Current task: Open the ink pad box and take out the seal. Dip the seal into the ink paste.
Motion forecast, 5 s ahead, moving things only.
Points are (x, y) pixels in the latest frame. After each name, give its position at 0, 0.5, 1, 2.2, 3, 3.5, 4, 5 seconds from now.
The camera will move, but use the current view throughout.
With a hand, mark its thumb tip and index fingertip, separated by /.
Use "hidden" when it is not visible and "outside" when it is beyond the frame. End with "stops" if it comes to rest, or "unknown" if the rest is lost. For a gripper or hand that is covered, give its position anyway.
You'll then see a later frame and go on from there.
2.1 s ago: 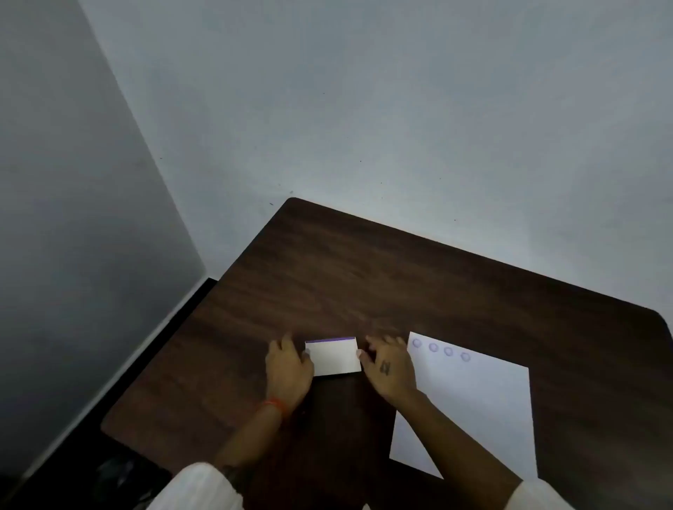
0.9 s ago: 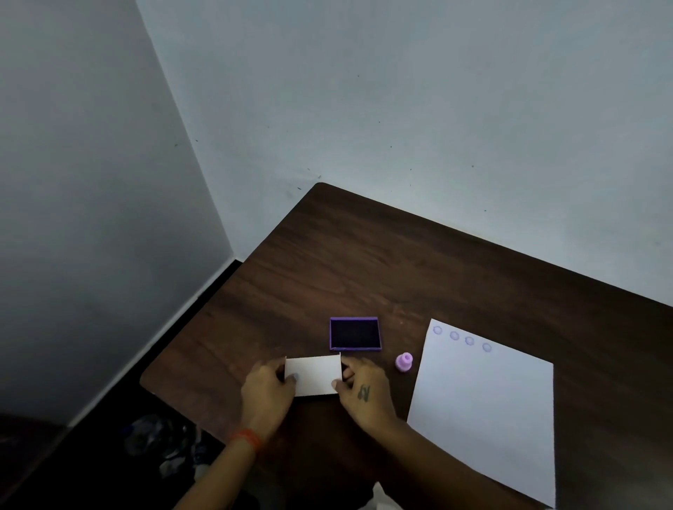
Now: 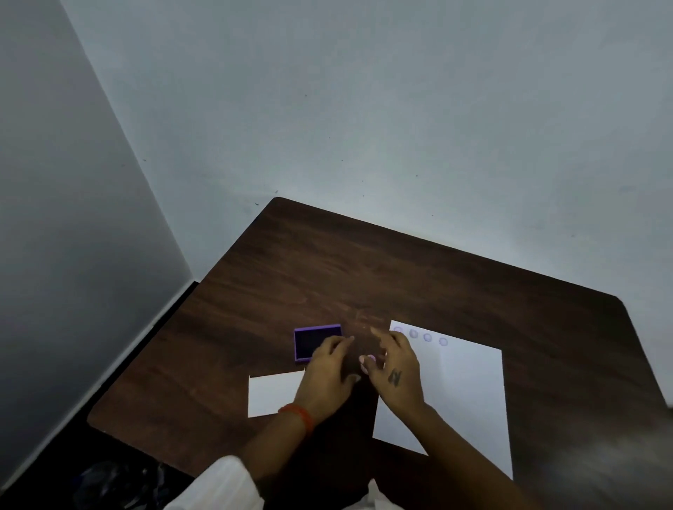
small purple seal stamp: (369, 361) (369, 363) (375, 355) (389, 342) (377, 338) (319, 336) (308, 346) (304, 339)
left hand: (356, 373)/(353, 333) (364, 366)/(366, 359) (369, 360)/(368, 350) (360, 381)/(363, 368) (327, 354)/(320, 325) (315, 356)/(299, 318) stops
right hand: (361, 352)/(374, 329) (362, 359)/(365, 361) (368, 351)/(370, 350) (393, 351)/(386, 338) (378, 344)/(373, 333) (318, 332)/(315, 328) (311, 343)/(303, 332) (310, 342)/(302, 325)

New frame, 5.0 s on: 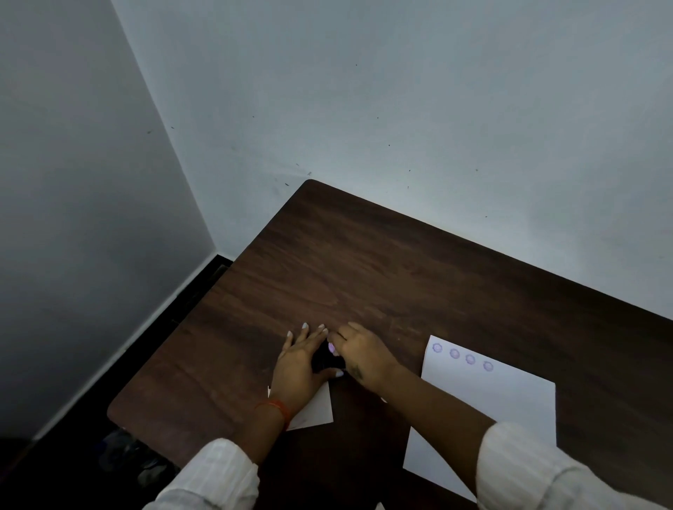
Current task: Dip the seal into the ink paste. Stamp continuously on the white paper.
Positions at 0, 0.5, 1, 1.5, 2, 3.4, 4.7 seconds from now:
small purple seal stamp: (333, 348) (333, 355) (336, 349) (345, 354) (358, 356) (364, 354) (532, 381)
left hand: (341, 364)/(327, 323) (337, 364)/(325, 322) (339, 366)/(327, 323) (339, 365)/(325, 322) (339, 365)/(326, 321) (339, 365)/(326, 321) (483, 398)/(488, 348)
right hand: (340, 353)/(331, 332) (336, 352)/(330, 341) (340, 345)/(337, 351) (349, 351)/(345, 343) (363, 363)/(354, 348) (370, 354)/(362, 345) (530, 383)/(520, 377)

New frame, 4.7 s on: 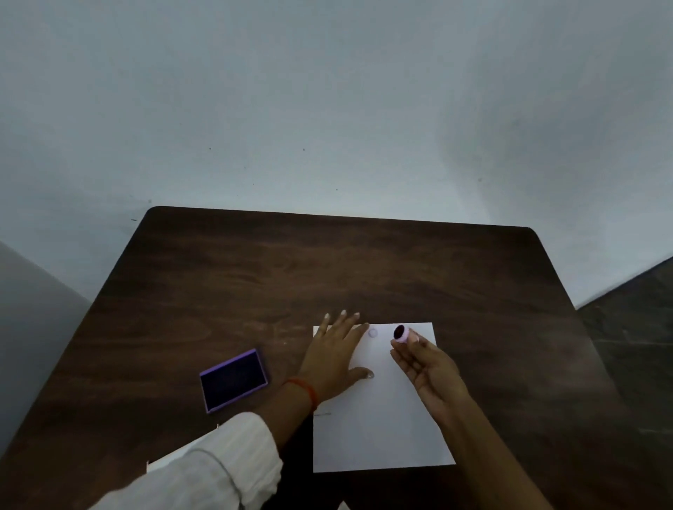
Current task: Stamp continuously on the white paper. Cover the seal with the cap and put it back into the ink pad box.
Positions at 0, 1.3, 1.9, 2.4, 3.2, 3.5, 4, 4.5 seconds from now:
small purple seal stamp: (404, 334) (382, 334) (382, 334) (386, 334) (391, 399) (381, 410) (364, 410) (317, 419)
round purple seal cap: (286, 404) (286, 404) (286, 404) (286, 404) (286, 404) (286, 400) (298, 406) (299, 417)
left hand: (373, 367)/(366, 317) (369, 371)/(363, 317) (369, 372)/(365, 317) (369, 373)/(365, 318) (300, 409)/(287, 363) (288, 404)/(283, 374) (304, 412)/(304, 391) (303, 427)/(303, 400)
right hand: (401, 337)/(395, 334) (379, 334)/(381, 322) (380, 335)/(379, 323) (383, 334)/(383, 325) (396, 405)/(384, 399) (384, 417)/(373, 410) (366, 412)/(357, 406) (308, 415)/(314, 403)

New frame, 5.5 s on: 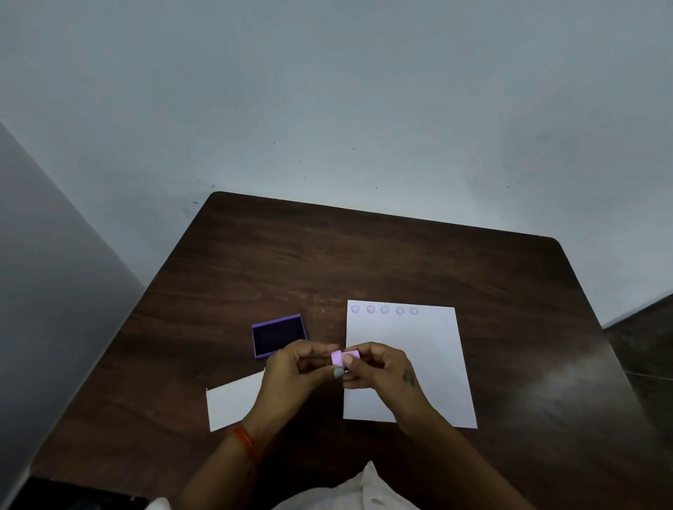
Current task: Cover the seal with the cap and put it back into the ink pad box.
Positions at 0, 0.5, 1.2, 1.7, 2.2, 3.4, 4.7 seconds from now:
white ink pad lid: (236, 401) (236, 401) (236, 401) (236, 401) (240, 398) (279, 341) (281, 336)
small purple seal stamp: (348, 358) (347, 359) (328, 359) (317, 363) stops
round purple seal cap: (336, 359) (338, 360) (322, 361) (316, 367) stops
left hand: (343, 367)/(342, 348) (346, 366)/(345, 349) (309, 374)/(301, 342) (273, 374)/(264, 351) (226, 391)/(195, 381) (269, 344)/(252, 331) (255, 336)/(249, 333)
right hand: (341, 354)/(341, 351) (341, 353)/(340, 352) (324, 346)/(323, 360) (304, 362)/(317, 338) (253, 393)/(264, 361) (292, 337)/(300, 320) (299, 330)/(303, 319)

